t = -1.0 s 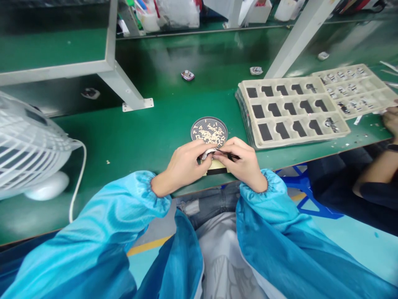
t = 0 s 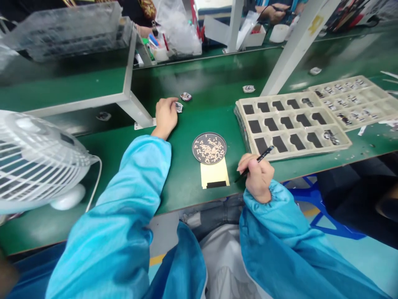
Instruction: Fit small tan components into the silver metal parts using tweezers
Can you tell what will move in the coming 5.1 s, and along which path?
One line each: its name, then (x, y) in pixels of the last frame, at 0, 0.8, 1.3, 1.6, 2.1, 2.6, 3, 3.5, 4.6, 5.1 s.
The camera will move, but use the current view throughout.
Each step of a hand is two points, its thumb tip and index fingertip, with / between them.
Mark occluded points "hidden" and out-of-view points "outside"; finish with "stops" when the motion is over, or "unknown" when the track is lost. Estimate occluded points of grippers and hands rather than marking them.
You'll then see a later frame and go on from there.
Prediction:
black tweezers: (256, 162) (225, 167) (232, 168) (246, 163) (244, 167) (240, 167) (239, 165) (244, 165) (349, 125) (348, 131)
silver metal casing: (178, 107) (157, 115) stops
silver metal casing: (185, 96) (201, 137) (203, 151) (206, 161) (205, 160) (206, 160) (206, 161) (206, 161) (204, 153) (209, 155)
left hand: (177, 104)/(179, 101) (209, 144)/(202, 127) (209, 157)/(208, 140) (217, 168)/(213, 150) (211, 157)/(210, 152) (211, 157)/(211, 151) (212, 158)/(211, 151) (211, 154)/(213, 150) (210, 154)/(208, 140) (212, 152)/(210, 149)
right hand: (250, 160)/(238, 170) (214, 176)/(215, 174) (224, 173)/(225, 170) (240, 163)/(241, 162) (227, 165)/(226, 164) (225, 165)/(222, 164) (225, 165)/(222, 162) (226, 165)/(224, 161) (334, 133)/(337, 132) (332, 139)/(334, 136)

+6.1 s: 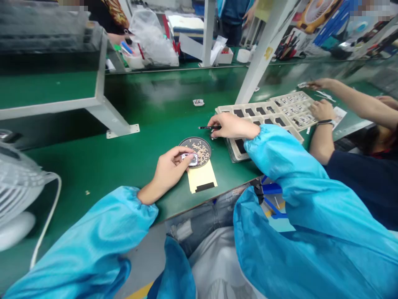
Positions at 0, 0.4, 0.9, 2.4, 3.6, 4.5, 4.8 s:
black tweezers: (211, 128) (213, 130) (213, 148) (214, 152) (214, 155) (212, 156) (193, 138)
silver metal casing: (190, 159) (188, 165) (190, 175) (190, 159) (190, 161) (189, 161) (175, 145)
left hand: (194, 156)/(193, 153) (197, 160)/(196, 156) (199, 160)/(197, 171) (202, 165)/(200, 150) (203, 166)/(201, 153) (200, 162)/(200, 154) (185, 148)/(182, 142)
right hand: (213, 137)/(208, 130) (207, 140)/(206, 139) (197, 156)/(195, 148) (201, 156)/(209, 163) (199, 165)/(204, 156) (197, 164)/(205, 160) (182, 150)/(188, 148)

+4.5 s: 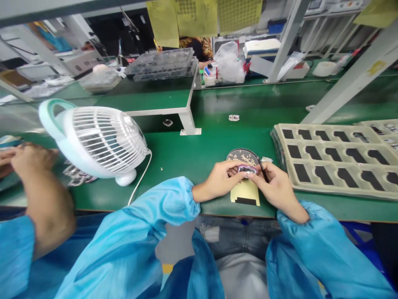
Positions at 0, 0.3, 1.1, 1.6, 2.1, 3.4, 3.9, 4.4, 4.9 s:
black tweezers: (264, 172) (248, 149) (246, 158) (247, 152) (280, 145) (261, 186) (292, 169) (281, 176) (275, 177)
silver metal casing: (246, 169) (240, 151) (244, 155) (237, 153) hidden (212, 125) stops
silver metal casing: (234, 118) (234, 118) (234, 118) (234, 118) (234, 118) (243, 163) (242, 165) stops
left hand: (250, 174)/(250, 166) (239, 156)/(237, 150) (234, 158)/(237, 153) (230, 154)/(232, 149) (221, 117)/(217, 113) (239, 170)/(244, 155) (244, 175)/(243, 159) (242, 168)/(243, 162) (242, 168)/(244, 162)
right hand: (246, 175)/(253, 173) (235, 157)/(241, 157) (240, 158)/(237, 156) (246, 155)/(244, 155) (275, 140)/(261, 150) (249, 191)/(250, 189) (272, 170)/(277, 167) (261, 175)/(262, 172) (259, 176)/(258, 173)

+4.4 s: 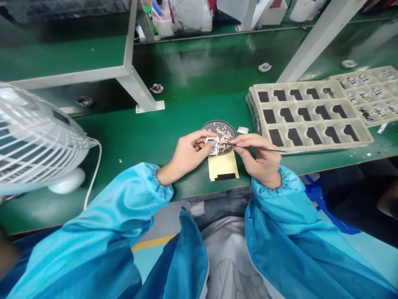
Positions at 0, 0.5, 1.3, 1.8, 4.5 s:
black tweezers: (256, 148) (251, 149) (251, 149) (253, 147) (230, 128)
silver metal casing: (213, 145) (214, 146) (215, 145) (215, 145) (184, 148)
small circuit board module: (243, 130) (243, 130) (243, 130) (243, 130) (214, 135)
right hand: (236, 150)/(237, 147) (234, 151)/(233, 148) (235, 152)/(234, 147) (232, 152)/(233, 146) (217, 133)/(215, 131)

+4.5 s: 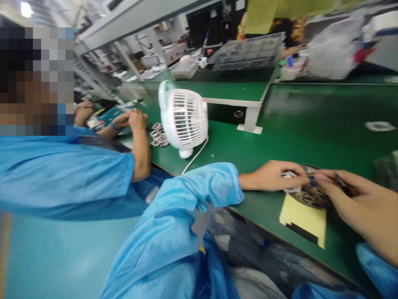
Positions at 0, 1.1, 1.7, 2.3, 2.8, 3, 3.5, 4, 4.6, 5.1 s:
black tweezers: (342, 183) (341, 177) (352, 175) (339, 174) (343, 172) (344, 172) (347, 172) (341, 170) stops
silver metal casing: (290, 176) (292, 179) (296, 165) (306, 169) (307, 170) (308, 170) (308, 168) stops
small circuit board module: (312, 179) (314, 172) (322, 175) hidden hidden hidden hidden hidden hidden hidden
left hand: (312, 183)/(307, 182) (311, 170)/(299, 175) (301, 156)/(303, 159) (302, 169)/(312, 160) (306, 182)/(316, 160) (306, 181)/(314, 161) (311, 180)/(315, 161) (313, 182)/(316, 162) (315, 182)/(318, 163) (310, 177)/(314, 161)
right hand: (318, 179)/(314, 175) (321, 173)/(317, 179) (322, 177)/(322, 183) (315, 175)/(313, 184) (318, 173)/(316, 186) (320, 172)/(317, 186) (314, 174)/(322, 177) (318, 175)/(320, 172) (325, 175)/(321, 173) (322, 173)/(317, 172)

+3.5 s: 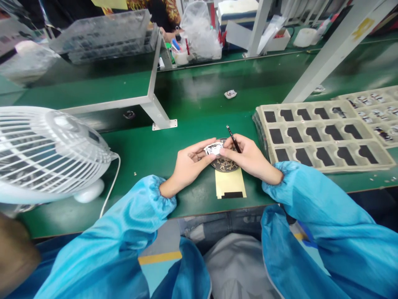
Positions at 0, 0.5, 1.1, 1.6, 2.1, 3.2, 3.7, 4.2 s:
black tweezers: (234, 140) (231, 140) (231, 140) (231, 141) (230, 141) (227, 147) stops
right hand: (216, 152)/(225, 149) (218, 152)/(223, 147) (219, 151)/(223, 148) (218, 150)/(221, 147) (218, 152)/(220, 148) (219, 156)/(218, 152) stops

